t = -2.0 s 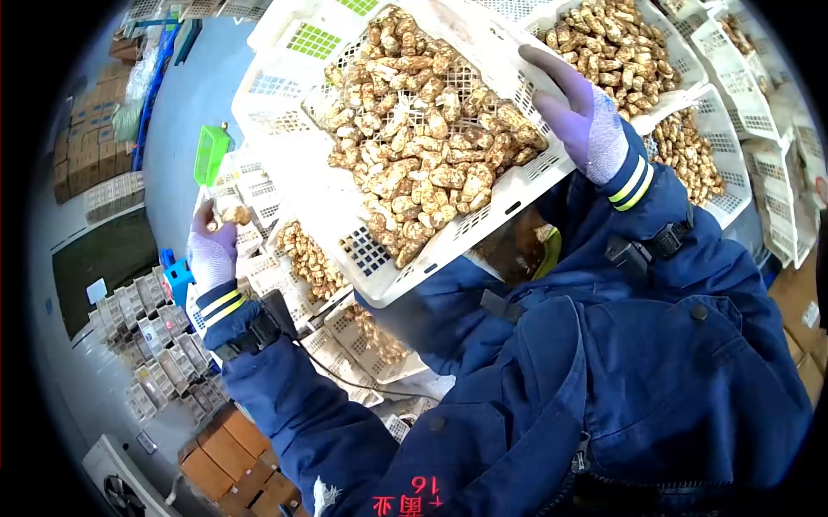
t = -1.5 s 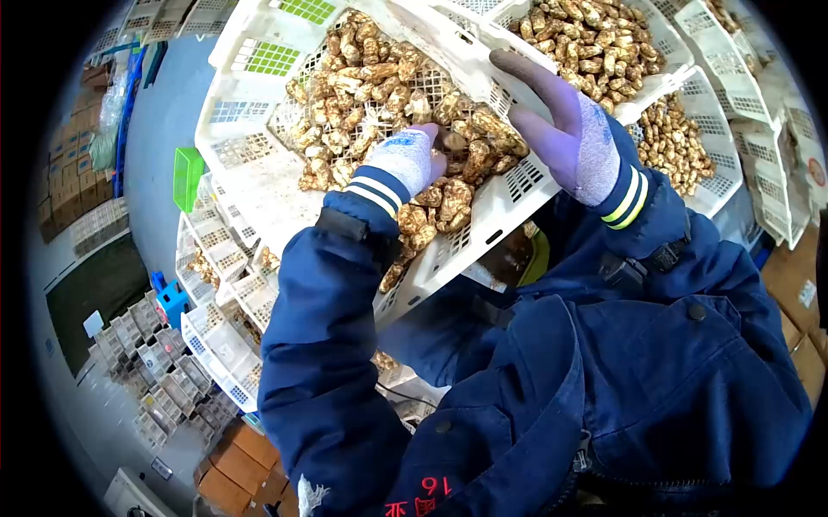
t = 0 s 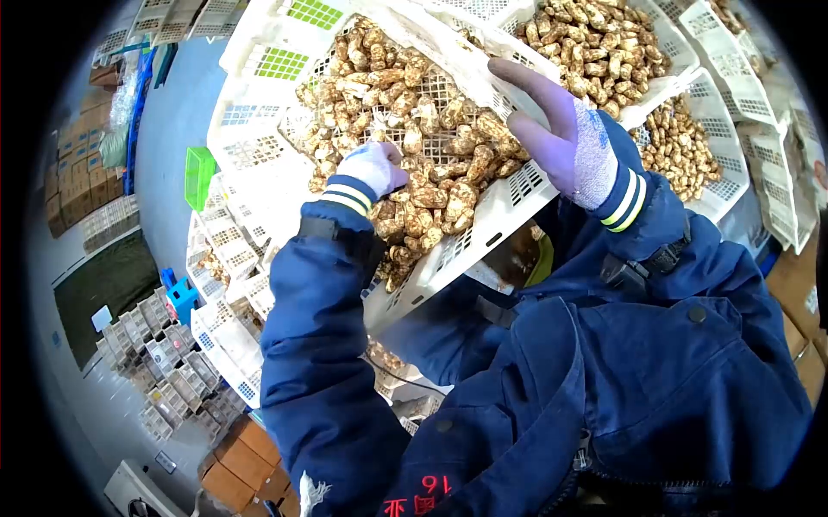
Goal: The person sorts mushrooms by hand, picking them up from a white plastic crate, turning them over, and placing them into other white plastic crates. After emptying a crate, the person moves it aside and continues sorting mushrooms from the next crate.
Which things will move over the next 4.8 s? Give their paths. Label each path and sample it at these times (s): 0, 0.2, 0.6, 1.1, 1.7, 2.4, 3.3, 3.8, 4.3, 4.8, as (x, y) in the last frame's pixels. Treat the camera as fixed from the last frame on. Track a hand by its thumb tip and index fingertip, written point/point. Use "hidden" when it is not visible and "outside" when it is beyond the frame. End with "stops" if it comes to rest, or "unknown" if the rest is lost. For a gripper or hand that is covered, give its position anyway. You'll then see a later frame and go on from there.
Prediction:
white plastic crate: (392, 136) (390, 148) (382, 155) (392, 136) (385, 148) (381, 114) (386, 144) (381, 148) (374, 116) (379, 111)
pair of brown-white mushrooms: hidden (337, 152) (271, 170) (265, 178) (257, 189) hidden (353, 157) hidden hidden hidden
left hand: (405, 177)/(393, 163) (325, 152)/(338, 144) (248, 178)/(268, 138) (372, 157)/(354, 156) (234, 184)/(247, 142) (380, 97)/(367, 77) (321, 104)/(372, 97) (679, 90)/(649, 3) (314, 130)/(307, 120) (308, 112)/(315, 104)
right hand: (517, 116)/(499, 65) (517, 117)/(498, 66) (516, 117)/(496, 68) (519, 117)/(500, 65) (517, 117)/(497, 65) (519, 120)/(499, 67) (521, 116)/(498, 67) (532, 130)/(516, 92) (524, 116)/(497, 68) (521, 115)/(496, 67)

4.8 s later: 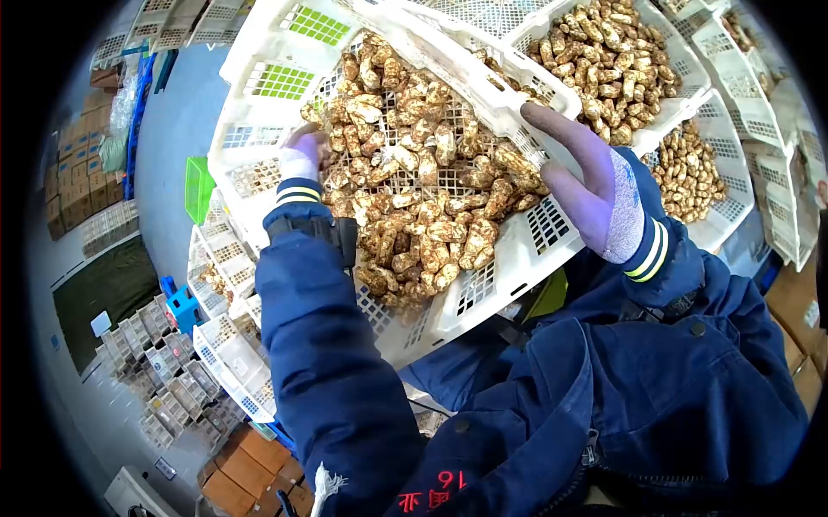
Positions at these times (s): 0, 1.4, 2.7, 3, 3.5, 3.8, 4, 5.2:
white plastic crate: (404, 158) (391, 210) (393, 196) (394, 191) (393, 204) (381, 221) (388, 215) (398, 180)
round-capped mushroom: hidden (410, 310) (319, 345) (326, 357) (300, 343) hidden hidden hidden
left hand: (315, 135)/(322, 125) (431, 330)/(411, 272) (309, 350)/(306, 341) (326, 366)/(314, 351) (304, 353)/(285, 344) (255, 345)/(244, 320) (340, 235)/(345, 211) (345, 194)/(332, 189)

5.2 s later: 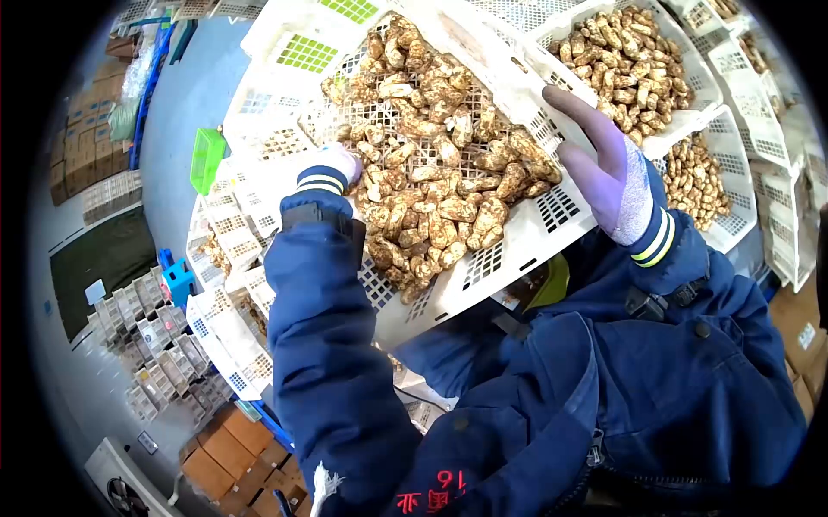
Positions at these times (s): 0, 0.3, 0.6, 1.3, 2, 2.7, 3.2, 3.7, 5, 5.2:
white plastic crate: (420, 145) (425, 144) (418, 144) (423, 151) (428, 152) (415, 168) (429, 169) (368, 213) (448, 389) (405, 445)
pair of brown-white mushrooms: hidden hidden hidden (305, 143) (349, 144) (737, 149) hidden hidden hidden hidden
left hand: (358, 169)/(345, 163) (345, 150)/(350, 131) (383, 153)/(371, 140) (263, 123)/(307, 86) (351, 129)/(369, 107) (746, 209)/(716, 104) (380, 264)/(346, 216) (251, 300)/(259, 281) (488, 342)/(511, 308) (514, 355)/(562, 318)
right hand: (572, 146)/(554, 95) (573, 149)/(553, 94) (572, 148)/(553, 95) (572, 149)/(553, 94) (570, 146)/(552, 94) (578, 157)/(556, 120) (570, 148)/(554, 94) (564, 72)/(515, 38) unknown

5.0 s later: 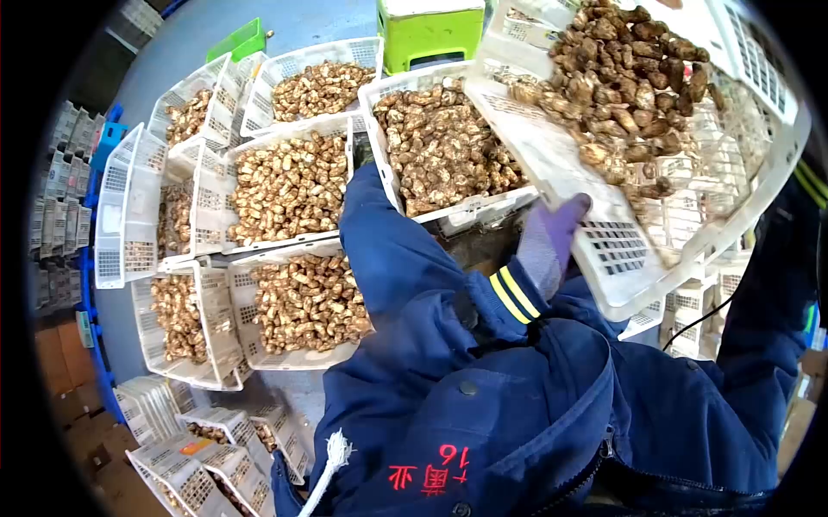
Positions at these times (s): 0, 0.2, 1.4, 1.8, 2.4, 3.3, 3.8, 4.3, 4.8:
white plastic crate: (640, 136) (638, 138) (621, 115) (649, 130) (294, 105) (364, 14) (685, 89) (690, 353) (641, 356)
left hand: (580, 199)/(585, 195) (594, 213)/(611, 213) (584, 200)/(603, 207) (599, 222)/(618, 229) (299, 253)/(245, 200) (406, 209)/(392, 196) (624, 212)/(609, 176) (669, 241)/(667, 216) (564, 200)/(560, 186)

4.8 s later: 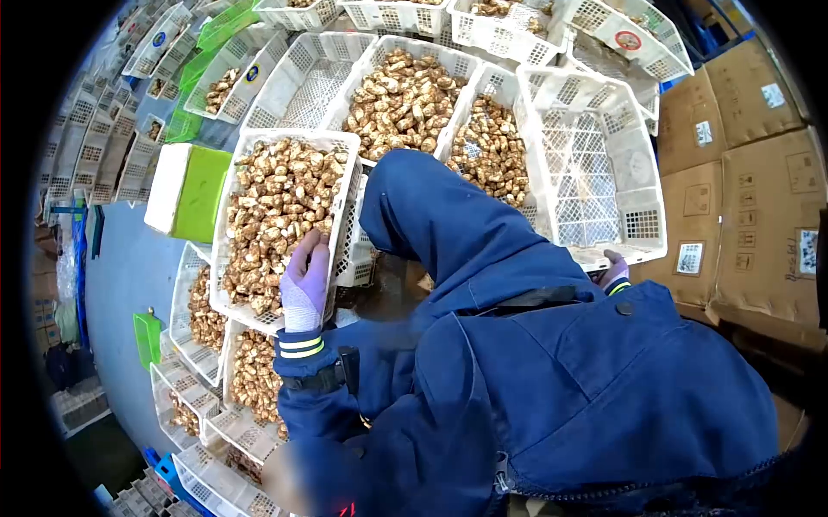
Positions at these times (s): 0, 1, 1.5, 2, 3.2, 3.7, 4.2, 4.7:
small brown mushroom: hidden hidden hidden (279, 269) (222, 343) hidden hidden hidden
small handful of mushrooms: hidden hidden hidden hidden (253, 334) (285, 275) (273, 292) (292, 281)
left hand: (320, 246)/(316, 230) (262, 276)/(255, 269) (307, 188)/(297, 175) (277, 272)/(282, 259) (235, 329)/(238, 308) (275, 271)/(277, 260) (254, 289)/(257, 279) (282, 275)/(282, 265)
right hand: (607, 250)/(596, 251) (450, 112)/(440, 107) (297, 131)/(291, 128) (276, 230)/(260, 219) (262, 226)/(261, 223) (278, 228)/(258, 230) (267, 231)/(263, 231) (276, 258)/(257, 254)

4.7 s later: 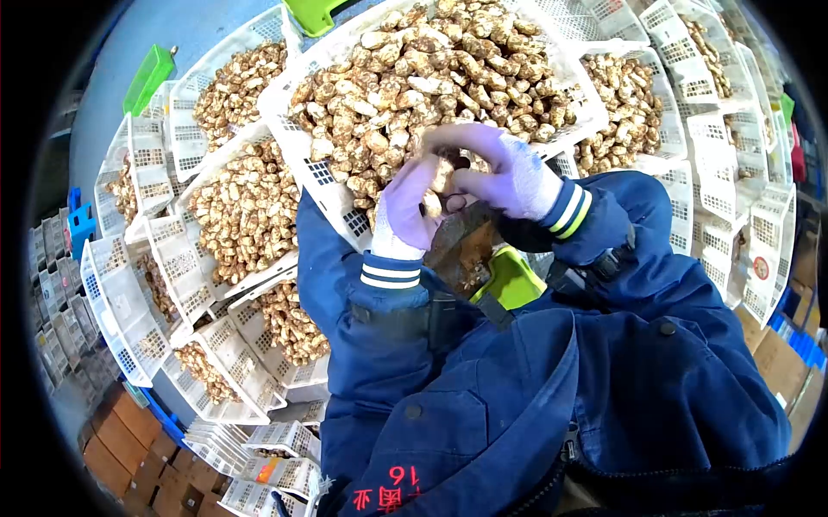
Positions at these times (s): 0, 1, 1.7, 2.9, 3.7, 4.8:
small handful of mushrooms: (433, 191) (382, 178) (398, 199) (389, 199) (414, 157) (426, 192)
left hand: (431, 175)/(432, 156) (366, 168)/(366, 143) (383, 163)/(381, 149) (360, 159)/(363, 146) (425, 167)/(397, 122) (416, 146)/(428, 130)
right hand: (463, 162)/(439, 127) (418, 120)/(412, 96) (419, 149)/(400, 134) (413, 140)/(406, 120) (442, 148)/(428, 124) (480, 134)/(460, 138)

